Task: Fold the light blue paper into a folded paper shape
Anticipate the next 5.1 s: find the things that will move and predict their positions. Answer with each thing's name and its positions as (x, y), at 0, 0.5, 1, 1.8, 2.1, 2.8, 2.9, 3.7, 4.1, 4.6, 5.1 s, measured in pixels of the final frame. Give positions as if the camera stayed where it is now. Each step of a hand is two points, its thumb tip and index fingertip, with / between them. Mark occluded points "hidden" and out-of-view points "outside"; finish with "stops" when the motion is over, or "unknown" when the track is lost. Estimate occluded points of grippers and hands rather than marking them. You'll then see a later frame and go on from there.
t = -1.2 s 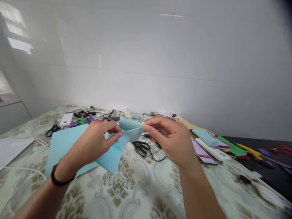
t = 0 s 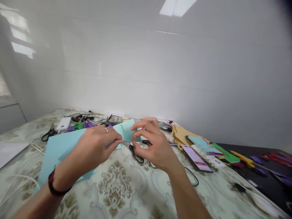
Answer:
light blue folded paper: (122, 133) (120, 132) (121, 138) (124, 132) (121, 138) (114, 142) (117, 141) (115, 148) (114, 143) (118, 136) (133, 125)
left hand: (120, 139)/(120, 143) (119, 137)/(119, 141) (120, 140)/(121, 141) (117, 139)/(121, 140) (117, 142)/(119, 144) (110, 141)/(112, 140) (114, 144)/(116, 141) (123, 143)/(125, 148) (110, 138)/(112, 130) (114, 138)/(119, 138) (118, 143)/(120, 111)
right hand: (136, 139)/(135, 144) (136, 138)/(135, 142) (136, 137)/(136, 143) (128, 137)/(127, 141) (127, 138)/(126, 143) (132, 138)/(132, 142) (129, 140)/(130, 144) (128, 142)/(128, 145) (141, 131)/(140, 133) (128, 138)/(126, 139) (139, 123)/(138, 125)

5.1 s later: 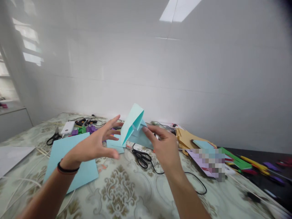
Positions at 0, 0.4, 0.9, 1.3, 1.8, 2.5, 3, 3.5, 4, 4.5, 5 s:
light blue folded paper: (136, 129) (123, 142) (122, 149) (125, 147) (123, 148) (121, 152) (121, 156) (122, 151) (126, 153) (123, 160) (124, 160)
left hand: (121, 147)/(123, 116) (128, 140)/(119, 145) (126, 142)/(118, 146) (126, 147)/(128, 145) (127, 146)/(118, 149) (126, 141)/(120, 149) (130, 143)/(117, 150) (127, 135)/(122, 146) (129, 142)/(135, 132) (124, 147)/(131, 141) (126, 143)/(127, 145)
right hand: (142, 128)/(141, 129) (128, 139)/(129, 143) (126, 142)/(130, 149) (131, 144)/(133, 147) (126, 146)/(131, 151) (128, 143)/(132, 145) (134, 135)/(138, 145) (130, 141)/(134, 151) (137, 132)/(139, 137) (131, 143)/(131, 150) (130, 144)/(128, 146)

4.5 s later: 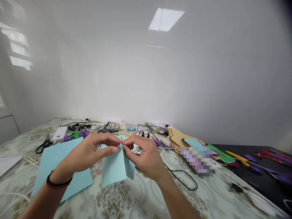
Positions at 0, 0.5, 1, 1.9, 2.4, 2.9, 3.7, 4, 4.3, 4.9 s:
light blue folded paper: (116, 162) (117, 162) (117, 162) (116, 148) (116, 149) (115, 152) (114, 149) (115, 147) (108, 145) (104, 169)
left hand: (117, 149)/(124, 143) (119, 145)/(120, 147) (115, 141)/(116, 145) (102, 141)/(102, 140) (116, 148)/(117, 153) (116, 146)/(118, 149) (116, 149)/(119, 154) (113, 146)/(115, 151) (104, 140)/(106, 142) (115, 151)/(117, 148)
right hand: (123, 145)/(123, 151) (122, 146)/(120, 148) (119, 146)/(119, 150) (122, 146)/(123, 148) (118, 148)/(119, 152) (123, 146)/(122, 150) (124, 148)/(122, 152) (130, 145)/(129, 151) (138, 139)/(137, 144) (129, 144)/(130, 150)

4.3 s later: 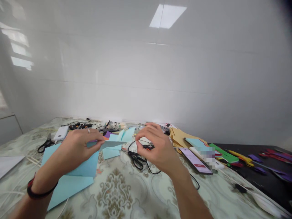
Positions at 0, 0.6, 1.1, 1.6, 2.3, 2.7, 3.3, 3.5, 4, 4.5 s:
light blue folded paper: (108, 145) (104, 170) (108, 168) (103, 162) (112, 173) (115, 173) (110, 175) (112, 172) (109, 176) (116, 164)
left hand: (104, 140)/(106, 142) (115, 152)/(117, 148) (118, 157)/(118, 162) (113, 149)/(113, 154) (121, 152)/(121, 157) (122, 145)/(122, 156) (123, 146)/(124, 155) (123, 147)/(124, 153) stops
right hand: (138, 139)/(137, 144) (129, 144)/(130, 150) (131, 151)/(132, 154) (142, 143)/(141, 143) (131, 144)/(130, 147) (127, 144)/(126, 150) (126, 144)/(124, 148) (129, 141)/(128, 145) (127, 143)/(127, 147) (136, 137)/(135, 141)

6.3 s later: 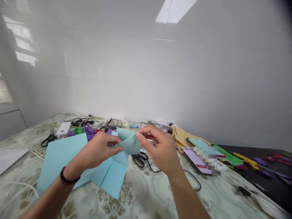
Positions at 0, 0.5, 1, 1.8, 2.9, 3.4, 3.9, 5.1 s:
light blue folded paper: (117, 159) (118, 156) (120, 155) (118, 160) (112, 122) (111, 122) (116, 132) (112, 130)
left hand: (123, 148)/(118, 153) (122, 147)/(114, 153) (121, 146)/(123, 146) (128, 152)/(121, 154) (116, 126)/(106, 137) (111, 122)/(108, 120) (120, 133)/(110, 140) (108, 125)/(102, 136)
right hand: (138, 133)/(136, 136) (140, 132)/(138, 135) (142, 130)/(140, 133) (136, 134)/(134, 136) (127, 136)/(128, 138) (123, 140)/(126, 144) (124, 138)/(123, 139) (117, 150)/(124, 157)

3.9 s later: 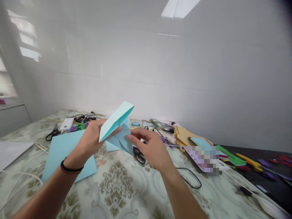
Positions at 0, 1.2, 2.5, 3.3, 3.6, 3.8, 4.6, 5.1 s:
light blue folded paper: (119, 128) (114, 126) (117, 122) (119, 124) (124, 129) (125, 129) (130, 135) (131, 136)
left hand: (122, 129)/(113, 135) (111, 121)/(105, 131) (125, 137)/(122, 126) (127, 139)/(126, 125) (129, 143)/(129, 129) (130, 143)/(130, 130) (130, 149)/(133, 137) (128, 150)/(131, 138)
right hand: (127, 135)/(126, 136) (120, 146)/(126, 153) (121, 145)/(128, 146) (125, 137)/(131, 143) (126, 137)/(133, 143) (125, 136)/(133, 143) (126, 135)/(135, 145) (128, 136)/(132, 134)

